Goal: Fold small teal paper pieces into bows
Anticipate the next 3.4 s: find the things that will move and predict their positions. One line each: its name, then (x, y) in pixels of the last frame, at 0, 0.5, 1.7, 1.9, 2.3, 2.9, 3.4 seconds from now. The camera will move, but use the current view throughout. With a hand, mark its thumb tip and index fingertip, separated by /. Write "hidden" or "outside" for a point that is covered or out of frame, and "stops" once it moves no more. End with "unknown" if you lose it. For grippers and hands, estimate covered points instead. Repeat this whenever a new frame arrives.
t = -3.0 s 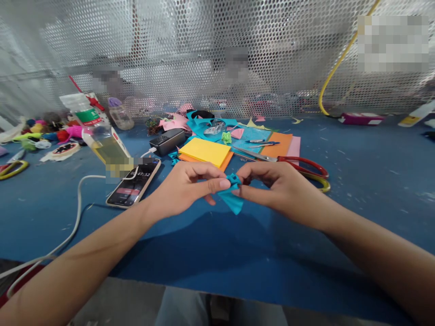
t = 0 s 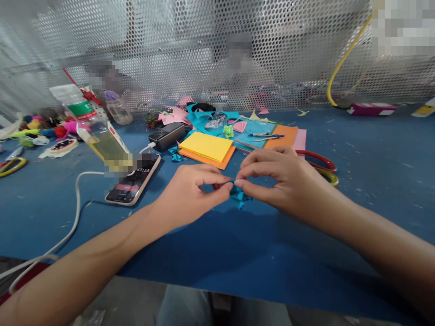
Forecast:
small folded teal paper bow: (237, 194) (235, 187) (232, 188) (231, 189) (233, 192) (231, 194) (228, 186)
left hand: (231, 186)/(232, 194) (230, 180)/(231, 183) (232, 186)/(228, 186) (231, 187)/(227, 186) (226, 186)/(234, 187) (229, 189)/(234, 187) (228, 190)/(229, 189)

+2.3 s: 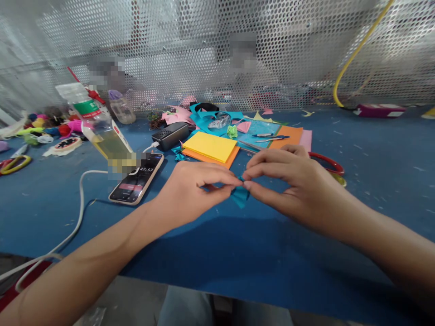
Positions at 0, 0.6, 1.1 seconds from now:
small folded teal paper bow: (240, 193) (238, 195) (234, 187)

